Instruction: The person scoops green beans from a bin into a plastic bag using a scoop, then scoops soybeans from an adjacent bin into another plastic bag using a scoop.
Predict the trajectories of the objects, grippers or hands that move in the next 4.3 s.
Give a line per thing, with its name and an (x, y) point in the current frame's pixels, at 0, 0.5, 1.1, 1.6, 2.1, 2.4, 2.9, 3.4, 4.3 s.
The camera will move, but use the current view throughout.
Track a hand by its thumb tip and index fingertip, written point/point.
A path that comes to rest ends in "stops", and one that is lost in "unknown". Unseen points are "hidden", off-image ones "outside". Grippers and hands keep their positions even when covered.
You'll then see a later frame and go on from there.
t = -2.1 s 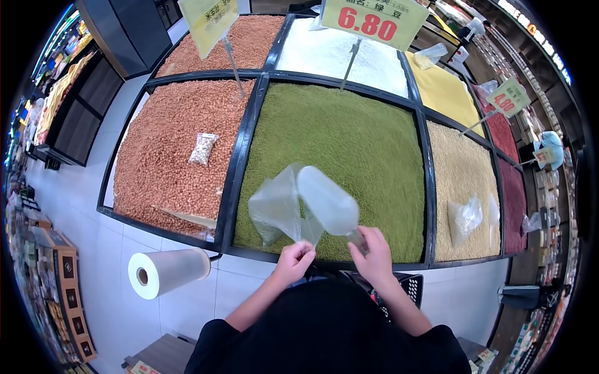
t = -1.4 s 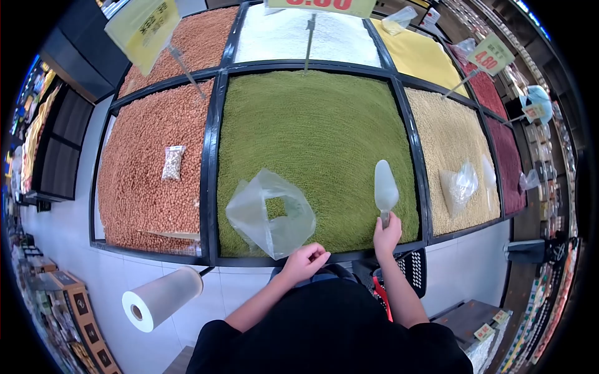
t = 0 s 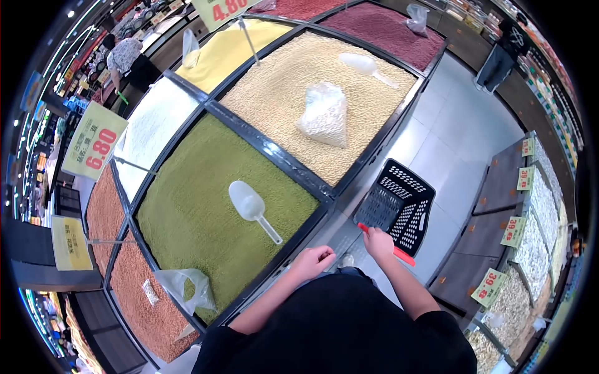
black shopping basket with red handle: (394, 209) (414, 182) (421, 153) (427, 131) stops
plastic bag of soybeans: (324, 114) (324, 114) (324, 114) (324, 114) (324, 114) (324, 114) (322, 107) (328, 101) (333, 92)
left hand: (334, 257)/(332, 256) (368, 220)/(368, 214) (386, 151)/(385, 149) (354, 134)/(353, 134) (329, 133)/(313, 136) (337, 122)/(315, 131) (343, 118)/(315, 121) (327, 76)/(321, 69) (356, 91)/(348, 94)
right hand: (365, 233)/(372, 235) (407, 210)/(414, 205) (420, 171)/(428, 168) (391, 113)/(394, 104) (378, 76)/(381, 63) (376, 78)/(376, 66) (377, 74)/(375, 67) (378, 70)/(377, 70) (393, 60)/(389, 62)

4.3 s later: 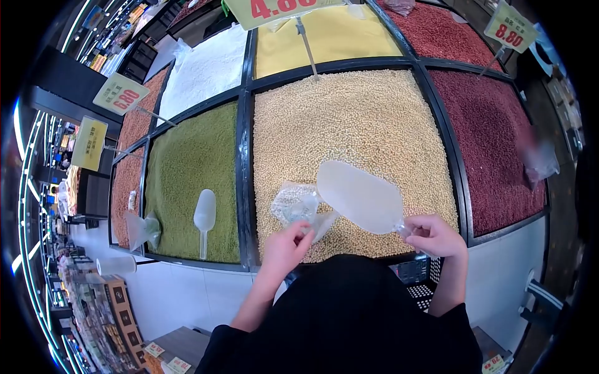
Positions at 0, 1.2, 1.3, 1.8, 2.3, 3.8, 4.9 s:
plastic bag of soybeans: (301, 209) (299, 208) (299, 208) (301, 204) (309, 208) (312, 204) (315, 208)
translucent plastic scoop: (364, 199) (338, 216) (342, 218) (341, 207) (329, 207) (318, 206) (326, 210)
left hand: (314, 236)/(308, 229) (293, 222)/(291, 219) (290, 219)/(288, 215) (294, 219)/(291, 215) (277, 203)/(272, 195) (296, 203)/(276, 192) (289, 212)/(276, 200)
right hand: (408, 240)/(403, 235) (375, 252)/(378, 242) (377, 252)/(380, 242) (363, 236)/(371, 232) (355, 222)/(364, 226) (341, 216)/(345, 221) (365, 233)/(359, 231)

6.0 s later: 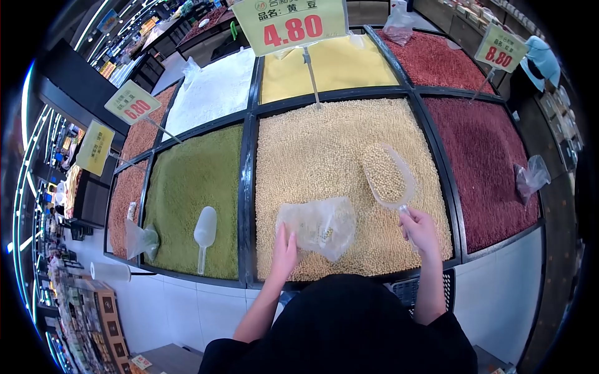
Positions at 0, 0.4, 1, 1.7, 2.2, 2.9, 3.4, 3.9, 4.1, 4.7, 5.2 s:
translucent plastic scoop: (389, 180) (380, 167) (378, 165) (379, 149) (409, 166) (368, 245) (339, 232) (325, 231) (319, 229) (311, 227) (317, 225)
left hand: (293, 235)/(283, 224) (289, 233)/(285, 224) (289, 234)/(284, 226) (285, 238)/(280, 230) (282, 250)/(282, 244) (329, 257)/(327, 264) (323, 265)/(321, 266) (283, 238)/(270, 228) (288, 233)/(277, 224) (288, 235)/(277, 223) (299, 238)/(281, 224)
right hand: (401, 215)/(398, 216) (388, 205)/(389, 205) (386, 204)/(391, 198) (391, 193)/(396, 174) (410, 214)/(417, 201) (407, 269)/(402, 256) (369, 250)/(376, 246) (358, 248)/(368, 243) (351, 247)/(361, 243) (337, 246)/(343, 247) (339, 246)/(343, 244)

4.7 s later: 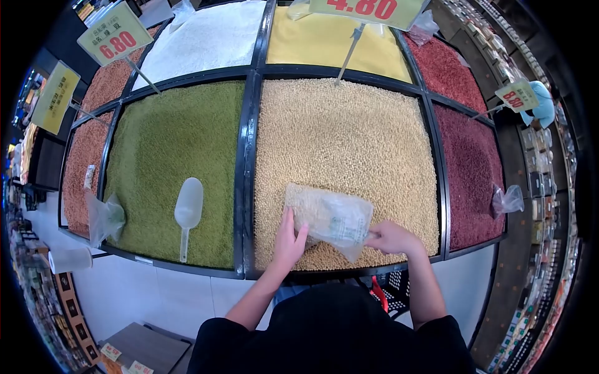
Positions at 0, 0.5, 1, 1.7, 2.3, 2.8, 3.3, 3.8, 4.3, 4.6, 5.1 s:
translucent plastic scoop: (335, 220) (339, 217) (336, 221) (336, 222) (334, 221) (337, 220) (382, 223) (420, 201) (409, 181) (407, 176) (406, 167)
left hand: (306, 225)/(289, 209) (319, 228)/(295, 210) (320, 223)/(294, 207) (324, 220)/(301, 199) (313, 219)/(293, 200) (304, 220)/(286, 205) (311, 223)/(293, 208) (318, 223)/(301, 204) (321, 231)/(312, 215) (338, 241)/(334, 237) (350, 255)/(345, 254)
right hand: (367, 243)/(368, 243) (362, 241)/(362, 238) (356, 244)/(356, 237) (350, 243)/(351, 235) (347, 242)/(350, 234) (355, 247)/(357, 239) (392, 260)/(395, 258) (417, 232)/(416, 242) (408, 214)/(406, 222) (408, 210)/(407, 216) (407, 204)/(409, 205)

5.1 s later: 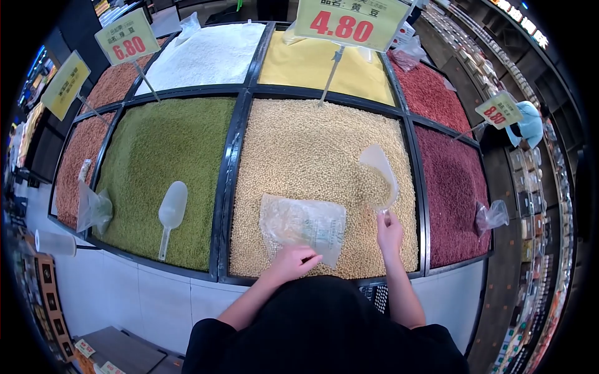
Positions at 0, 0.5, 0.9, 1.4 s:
translucent plastic scoop: (379, 179) (383, 173) (390, 180) (378, 247)
right hand: (380, 215)/(382, 217) (384, 214)/(392, 204) (390, 222)/(397, 215) (405, 270)/(402, 268)

